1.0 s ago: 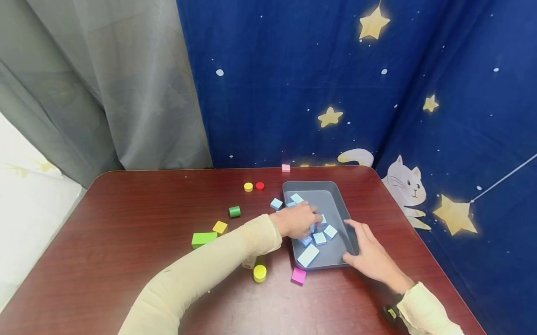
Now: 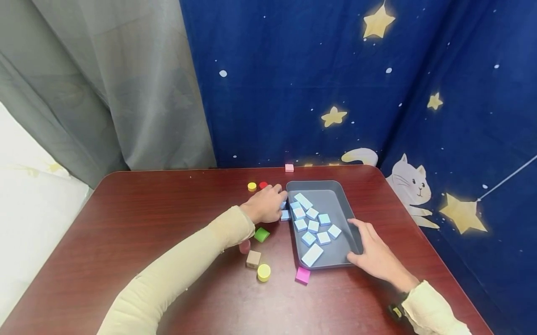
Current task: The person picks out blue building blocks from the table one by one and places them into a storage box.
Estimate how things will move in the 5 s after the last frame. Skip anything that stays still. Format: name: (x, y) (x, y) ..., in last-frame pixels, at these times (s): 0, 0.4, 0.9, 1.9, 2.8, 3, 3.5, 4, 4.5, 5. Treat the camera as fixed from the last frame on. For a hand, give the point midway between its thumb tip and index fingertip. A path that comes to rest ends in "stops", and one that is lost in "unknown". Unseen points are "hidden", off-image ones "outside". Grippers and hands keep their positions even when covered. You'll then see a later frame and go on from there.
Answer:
light blue square block: (282, 205) (281, 204) hidden hidden hidden hidden hidden hidden hidden (315, 215)
left hand: (278, 205) (278, 207) (276, 210) (287, 210) (309, 236) (310, 234) (315, 235) (317, 233) (313, 226) (294, 212)

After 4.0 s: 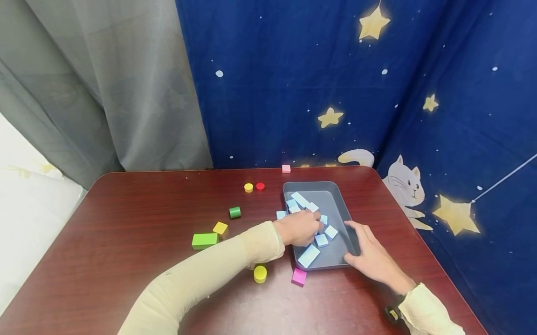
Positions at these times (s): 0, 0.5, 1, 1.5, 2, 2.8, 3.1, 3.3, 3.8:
left hand: (313, 234) (309, 226) (290, 213) (275, 214) (278, 219) (278, 208) (288, 212) (296, 218) (302, 229)

